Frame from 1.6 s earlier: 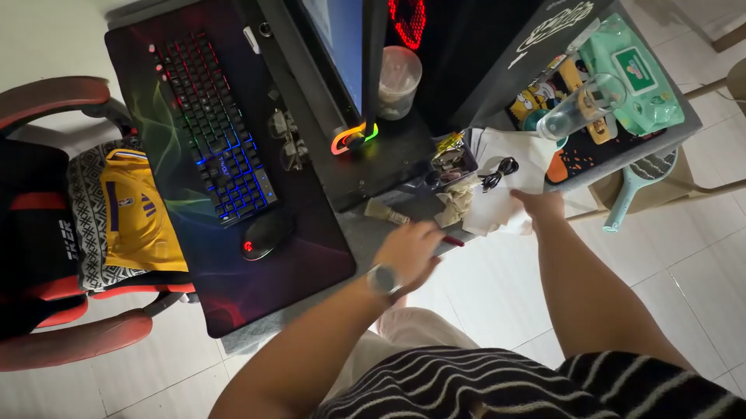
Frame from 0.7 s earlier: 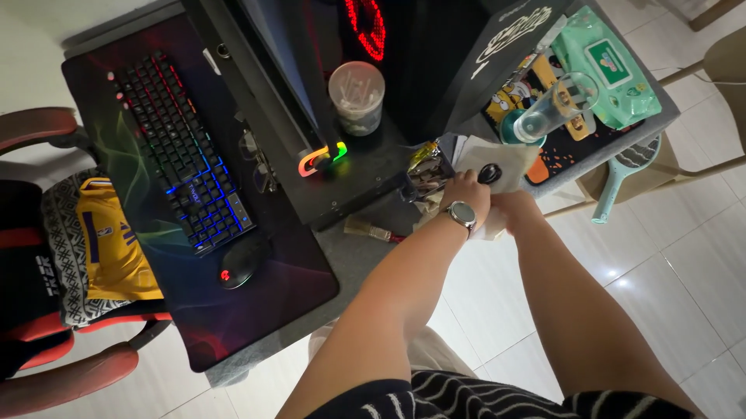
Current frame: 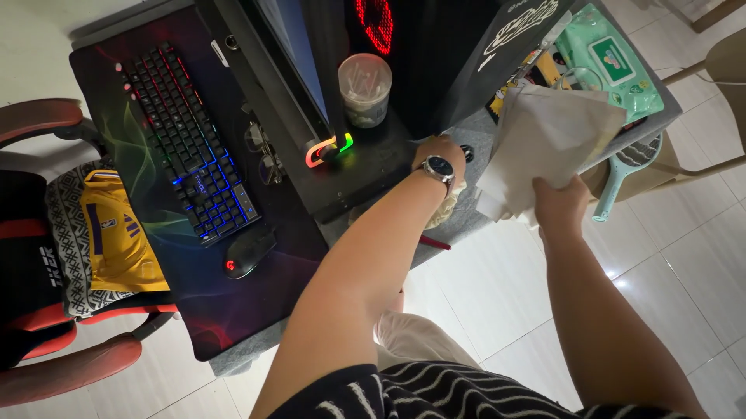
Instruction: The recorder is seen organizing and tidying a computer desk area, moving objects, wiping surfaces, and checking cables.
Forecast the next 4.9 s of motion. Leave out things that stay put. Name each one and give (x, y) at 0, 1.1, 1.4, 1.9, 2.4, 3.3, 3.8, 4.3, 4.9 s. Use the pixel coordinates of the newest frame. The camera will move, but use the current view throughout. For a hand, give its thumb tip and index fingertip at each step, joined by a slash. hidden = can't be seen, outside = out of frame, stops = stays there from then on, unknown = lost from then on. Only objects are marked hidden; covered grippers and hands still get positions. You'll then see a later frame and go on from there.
stack of white papers: (545, 149) (256, 226) (86, 247) (69, 247) (197, 310) outside outside (5, 249) (2, 276)
coiled black cable: (465, 154) (436, 168) stops
left hand: (455, 169)/(452, 159) (191, 285)/(184, 245) (10, 330)/outside (22, 302)/(19, 274) (173, 289)/(173, 280) outside outside (5, 281)/(16, 269) (3, 306)/(18, 297)
right hand: (537, 180)/(549, 170) (271, 257)/(267, 226) (123, 273)/(137, 244) (104, 270)/(109, 249) (195, 311)/(195, 285) (160, 219)/(177, 189) (150, 219)/(184, 159) (131, 221)/(148, 163) (106, 254)/(96, 235)

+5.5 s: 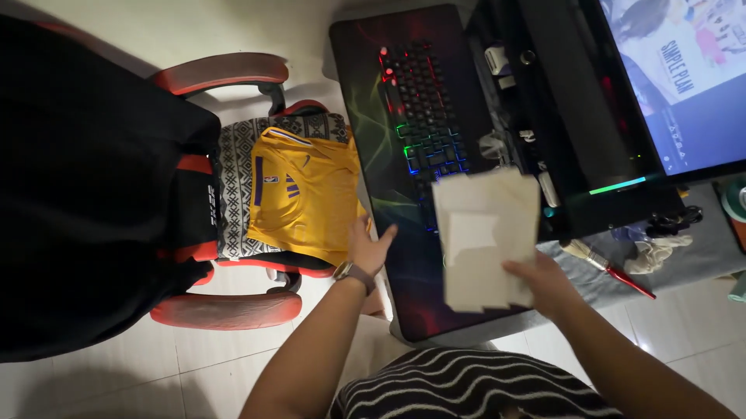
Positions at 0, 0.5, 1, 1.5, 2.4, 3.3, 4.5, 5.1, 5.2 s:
stack of white papers: (486, 240) (521, 281) (518, 289) (524, 291) (551, 311) (280, 189) (389, 157) (391, 117) (388, 118)
large dark desk mat: (429, 172) (429, 172) (432, 172) (434, 174) (449, 180) (435, 180) (455, 169) stops
left hand: (392, 227)/(366, 212) (410, 313)/(383, 269) (475, 325)/(484, 312) (490, 333)/(492, 311) (478, 311)/(470, 298) (276, 204)/(269, 192) (381, 168)/(367, 156) (392, 134)/(379, 114) (391, 129)/(372, 110)
right hand: (505, 262)/(504, 254) (545, 299)/(547, 291) (540, 307)/(541, 299) (551, 307)/(549, 301) (581, 318)/(578, 309) (362, 181)/(356, 184) (427, 148)/(420, 150) stops

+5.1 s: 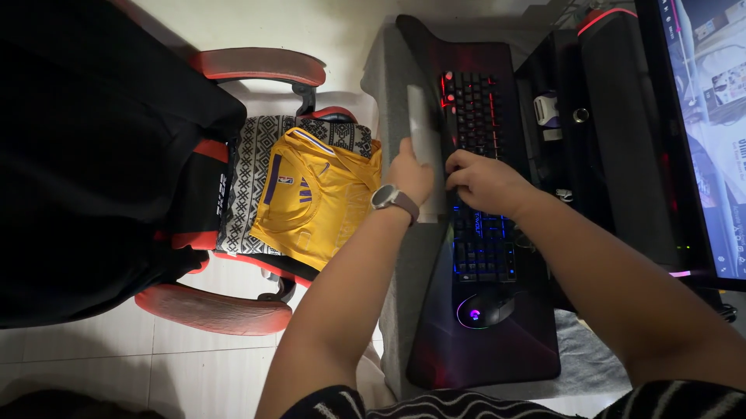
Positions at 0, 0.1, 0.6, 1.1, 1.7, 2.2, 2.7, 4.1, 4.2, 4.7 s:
stack of white papers: (427, 149) (422, 149) (419, 162) (421, 168) (423, 156) hidden hidden hidden hidden hidden
backlit black keyboard: (479, 177) (479, 177) (479, 177) (479, 177) (479, 177) (479, 177) (479, 177) (453, 187) (453, 190) (456, 197)
large dark desk mat: (487, 214) (488, 214) (488, 213) (487, 211) (486, 211) (483, 213) (469, 220) (460, 222) stops
black gaming mouse: (485, 310) (485, 310) (485, 310) (485, 310) (485, 310) (485, 310) (485, 310) (485, 310) (485, 310) (497, 319)
left hand: (424, 167)/(414, 143) (424, 161)/(407, 138) (395, 173)/(393, 149) (413, 174)/(406, 154) (436, 185)/(424, 171) (429, 176)/(415, 150) (402, 143)/(395, 133) (456, 248)/(423, 224) (456, 252)/(423, 227) (491, 335)/(497, 288)
right hand: (459, 190)/(450, 189) (457, 189)/(448, 189) (452, 191)/(444, 191) (451, 188)/(443, 190) (446, 189)/(438, 191) (441, 190)/(433, 189) (433, 222)/(421, 209) (471, 235)/(497, 211) (470, 237)/(495, 215) (508, 318)/(524, 276)

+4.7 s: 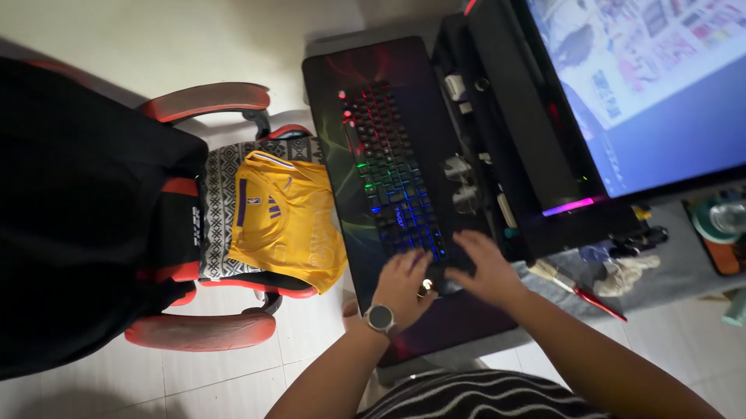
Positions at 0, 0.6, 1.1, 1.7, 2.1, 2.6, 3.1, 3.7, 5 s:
red-handled paintbrush: (577, 290) (577, 290) (577, 290) (555, 292) (606, 330) (704, 344) (697, 293) (690, 241) (690, 241)
clear drinking glass: (730, 216) (730, 216) (730, 216) (730, 216) (730, 216) (730, 216) (731, 204) (707, 196) (634, 284)
round green coaster: (715, 220) (715, 220) (715, 220) (715, 220) (715, 220) (715, 220) (715, 220) (715, 220) (694, 213)
black gaming mouse: (444, 280) (438, 296) (430, 292) (421, 289) stops
left hand: (432, 292)/(425, 248) (428, 318)/(438, 280) (416, 317)/(425, 280) (496, 364)/(509, 320) (587, 330)/(581, 299) (636, 345)/(614, 317) outside outside outside
right hand: (450, 276)/(458, 236) (447, 315)/(438, 278) (439, 315)/(440, 274) (569, 311)/(563, 303) (625, 345)/(609, 333) (725, 356)/(703, 344) (693, 265)/(687, 242) outside (702, 213)/(717, 215)

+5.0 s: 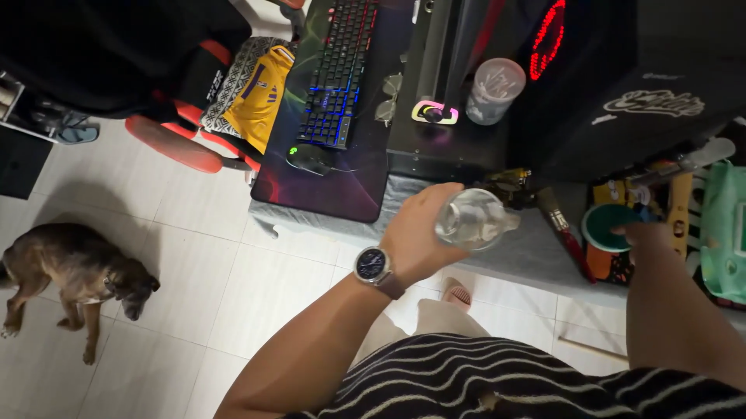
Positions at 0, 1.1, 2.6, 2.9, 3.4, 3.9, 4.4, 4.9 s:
clear drinking glass: (472, 219) (286, 218) (289, 97) (302, 70) (294, 7) outside outside outside
round green coaster: (608, 227) (459, 200) (355, 86) (345, 82) (328, 63) (302, 37) (319, 41) outside
left hand: (465, 251)/(460, 187) (288, 246)/(260, 199) (233, 61)/(240, 33) (248, 31)/(252, 1) outside outside outside outside
right hand: (613, 227)/(632, 239) (471, 196)/(467, 178) (357, 77)/(370, 75) (348, 74)/(362, 72) (335, 50)/(346, 49) (304, 23)/(313, 26) (324, 26)/(336, 34) outside

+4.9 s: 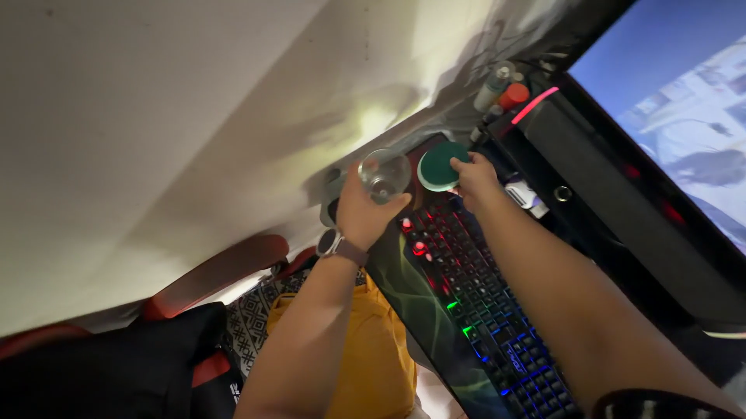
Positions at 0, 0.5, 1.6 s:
clear drinking glass: (384, 175) (402, 152) (452, 147)
left hand: (408, 197)/(376, 160) (412, 171)/(382, 136) (460, 169)/(426, 125)
right hand: (452, 158)/(457, 152) (439, 169)/(450, 147) (442, 191)/(452, 155)

